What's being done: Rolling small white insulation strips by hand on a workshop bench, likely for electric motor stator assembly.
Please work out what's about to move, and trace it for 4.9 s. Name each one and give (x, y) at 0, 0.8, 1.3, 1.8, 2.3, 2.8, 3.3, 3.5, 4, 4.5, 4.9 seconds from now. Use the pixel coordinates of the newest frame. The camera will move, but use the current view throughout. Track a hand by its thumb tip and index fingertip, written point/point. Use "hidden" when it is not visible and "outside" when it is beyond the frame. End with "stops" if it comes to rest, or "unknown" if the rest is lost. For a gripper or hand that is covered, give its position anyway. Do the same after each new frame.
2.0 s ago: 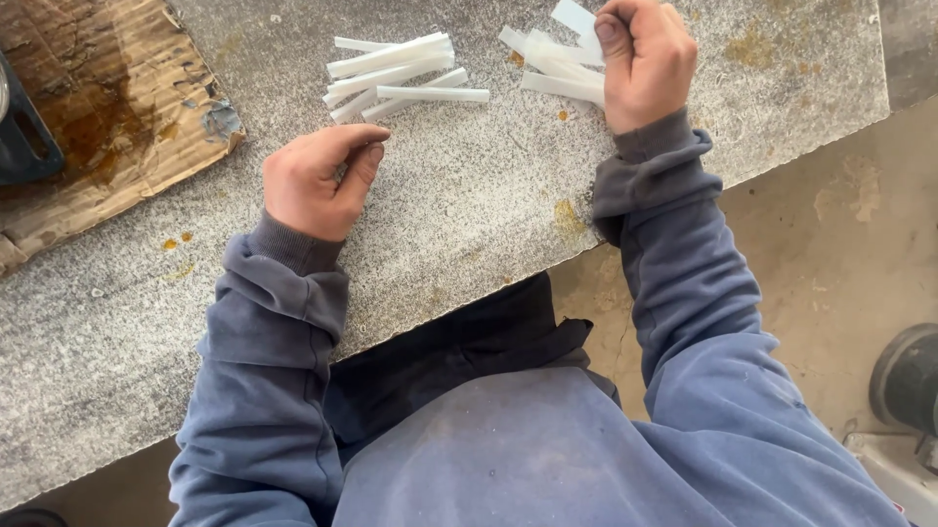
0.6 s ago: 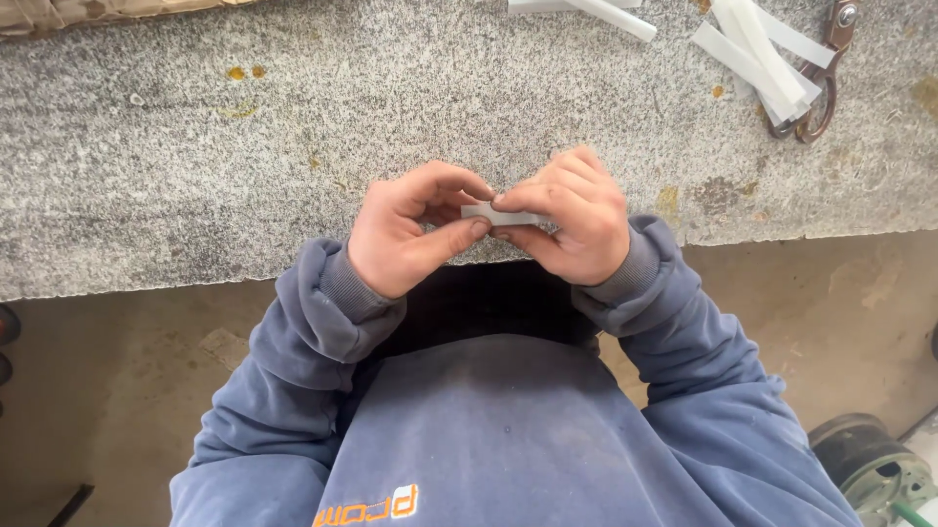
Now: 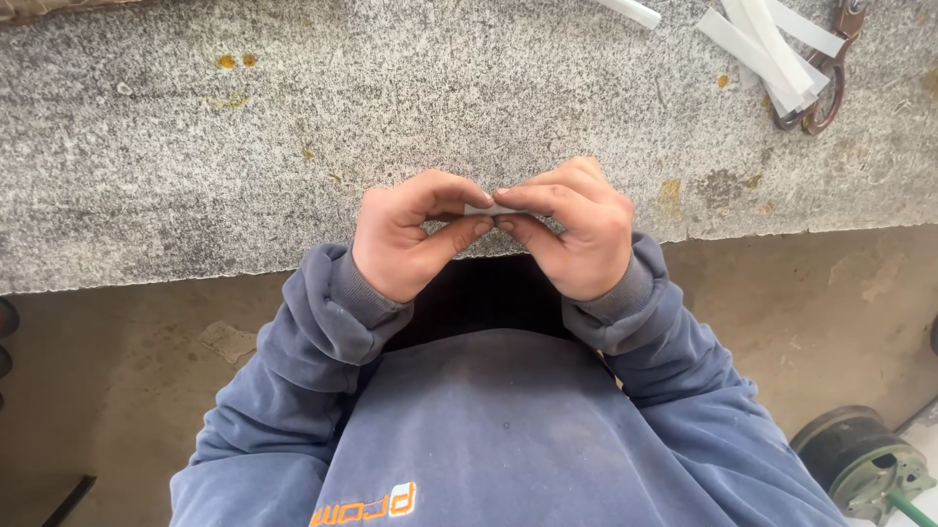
white insulation strip: (494, 211) (469, 245) (465, 253) (481, 317) (489, 280) (479, 290) (472, 279) (475, 271) (474, 266) (475, 295) (483, 295)
left hand: (483, 221)/(482, 197) (434, 245)/(439, 235) (454, 265)/(455, 238) (432, 306)/(441, 300) (441, 297)/(432, 287) (479, 305)/(471, 256) (463, 291)/(464, 261) (462, 280)/(461, 255) (463, 274)/(460, 258) (436, 300)/(446, 286) (437, 306)/(426, 296)
right hand: (501, 220)/(505, 192) (486, 247)/(492, 229) (475, 262)/(476, 238) (517, 317)/(516, 298) (529, 276)/(555, 251) (493, 293)/(489, 280) (485, 289)/(485, 262) (483, 277)/(482, 252) (483, 274)/(485, 254) (496, 299)/(500, 280) (524, 297)/(546, 278)

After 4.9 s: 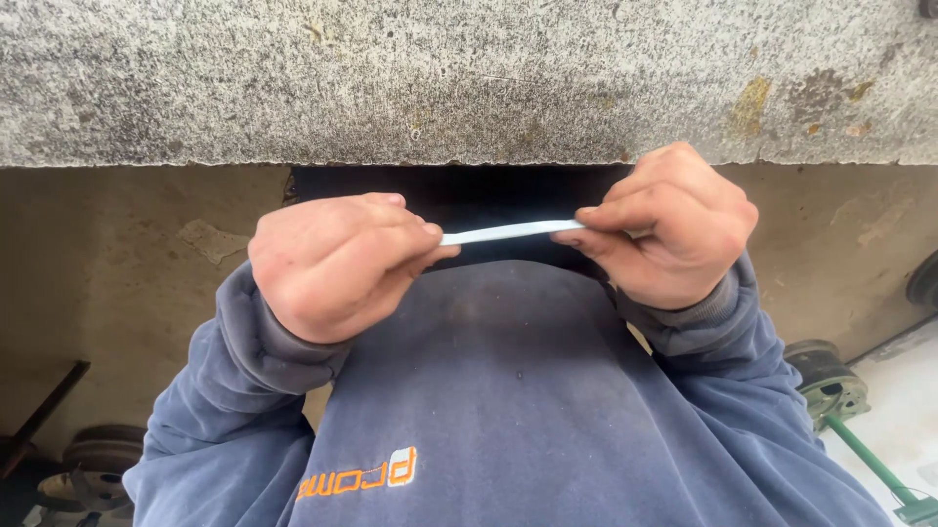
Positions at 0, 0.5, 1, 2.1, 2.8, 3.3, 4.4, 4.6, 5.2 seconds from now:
white insulation strip: (507, 230) (485, 220) (486, 222) hidden hidden hidden hidden hidden hidden
white insulation strip: hidden hidden hidden hidden (595, 58) (607, 68) (591, 85) (574, 74) (569, 110)
left hand: (443, 241)/(428, 230) (478, 233)/(468, 207) (425, 231)/(446, 205) outside (563, 66)/(563, 47) (564, 75)/(573, 53) (549, 72)/(549, 64) (552, 82)/(543, 51) (556, 119)/(566, 85)
right hand: (557, 232)/(595, 212) (492, 229)/(497, 199) (509, 220)/(525, 202) outside (608, 72)/(633, 32) (599, 90)/(642, 25) (588, 109)/(617, 43) (576, 110)/(612, 59) (586, 117)/(592, 79)

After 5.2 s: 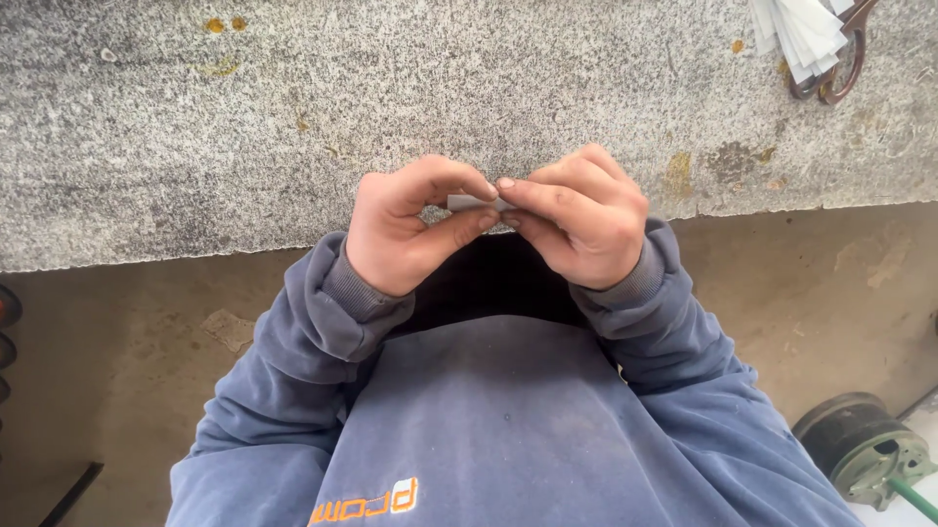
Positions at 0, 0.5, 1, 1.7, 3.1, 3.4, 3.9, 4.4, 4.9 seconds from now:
white insulation strip: (495, 203) (495, 209) (481, 242) (471, 220) (472, 214) (474, 207) (471, 214) (498, 246) (483, 293)
left hand: (487, 210)/(487, 187) (486, 216)/(481, 198) (440, 240)/(448, 231) (415, 245)/(394, 236) (463, 228)/(462, 200) (466, 214)/(457, 200) (447, 222)/(440, 219) (445, 281)/(414, 246) (450, 309)/(427, 318)
right hand: (514, 207)/(505, 181) (516, 206)/(504, 185) (506, 238)/(502, 225) (537, 210)/(543, 191) (483, 222)/(482, 198) (487, 208)/(480, 192) (504, 219)/(489, 206) (519, 238)/(510, 232) (495, 299)/(487, 285)

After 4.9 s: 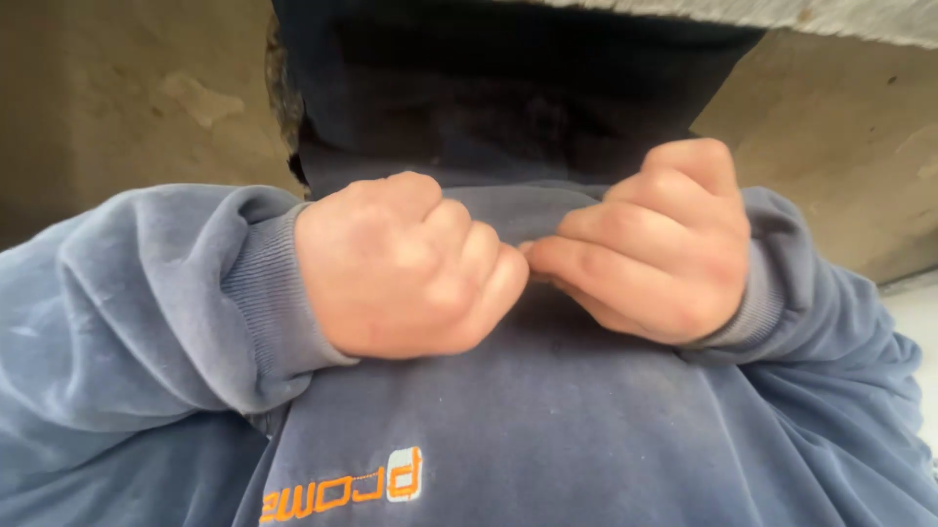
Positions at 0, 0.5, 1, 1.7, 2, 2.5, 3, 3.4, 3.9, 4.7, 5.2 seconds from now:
white insulation strip: (525, 249) (537, 279) (535, 277) (534, 194) (537, 229) (509, 224) (611, 138) hidden hidden hidden hidden
left hand: (464, 258)/(428, 277) (431, 278)/(387, 300) (409, 289)/(379, 289) (497, 234)/(476, 199) (476, 230)/(516, 206) (434, 227)/(482, 198) (485, 92)/(547, 98) unknown
right hand: (537, 252)/(535, 239) (576, 277)/(594, 254) (592, 280)/(612, 245) (570, 205)/(579, 180) (535, 246)/(546, 201) (560, 240)/(519, 202) (674, 182)/(641, 112) outside outside outside outside

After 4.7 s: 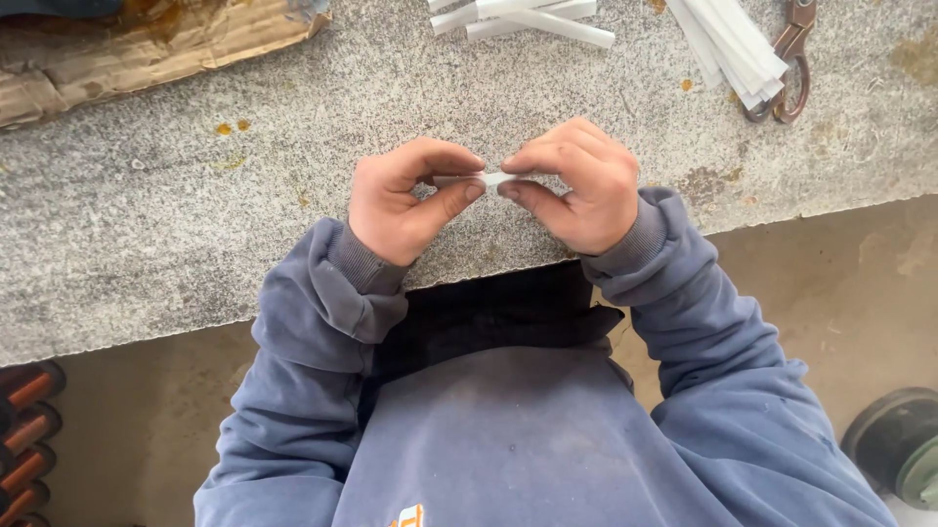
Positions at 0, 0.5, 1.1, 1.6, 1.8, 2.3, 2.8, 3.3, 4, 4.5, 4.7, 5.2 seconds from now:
white insulation strip: (494, 179) (488, 172) (485, 178) (480, 183) (484, 184) (477, 185) (465, 203) (474, 206) (519, 177) (476, 207) (486, 201) (464, 202)
left hand: (477, 186)/(473, 160) (463, 179)/(473, 150) (477, 189)/(475, 152) (478, 195)/(470, 176) (482, 192)/(477, 174) (474, 191)/(469, 179) (457, 205)/(447, 197) (426, 220)/(432, 207) (477, 195)/(464, 175) (474, 223)/(458, 172) (466, 222)/(467, 199) (464, 216)/(458, 196)
right hand: (498, 192)/(513, 164) (501, 188)/(507, 151) (491, 191)/(492, 163) (495, 187)/(491, 173) (498, 181)/(495, 170) (497, 182)/(493, 173) (486, 200)/(486, 186) (511, 209)/(515, 192) (550, 186)/(547, 171) (480, 223)/(481, 203) (488, 214)/(496, 187) (480, 211)/(480, 190)

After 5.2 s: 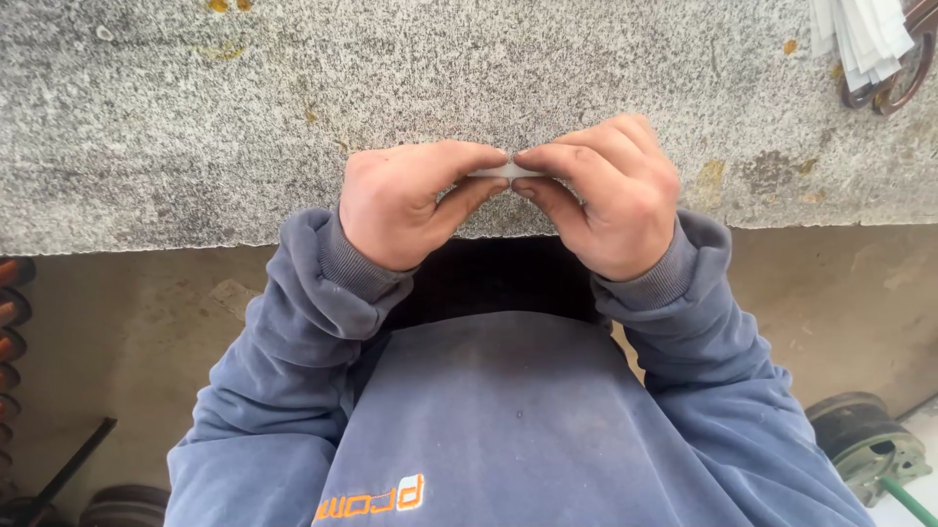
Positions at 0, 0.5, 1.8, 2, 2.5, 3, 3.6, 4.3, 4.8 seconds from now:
white insulation strip: (510, 170) (508, 173) (535, 179) (523, 189) (523, 182) (527, 188) (523, 156) outside outside
left hand: (502, 182)/(501, 157) (503, 182)/(502, 164) (479, 192)/(469, 174) (482, 196)/(474, 176) (466, 185)/(499, 173) (482, 191)/(493, 178) (484, 161)/(500, 140) outside outside
right hand: (521, 178)/(530, 155) (511, 178)/(523, 161) (560, 207)/(619, 167) (534, 203)/(549, 166) (545, 191)/(548, 165) (552, 192)/(573, 178) (532, 182)/(545, 141) outside outside

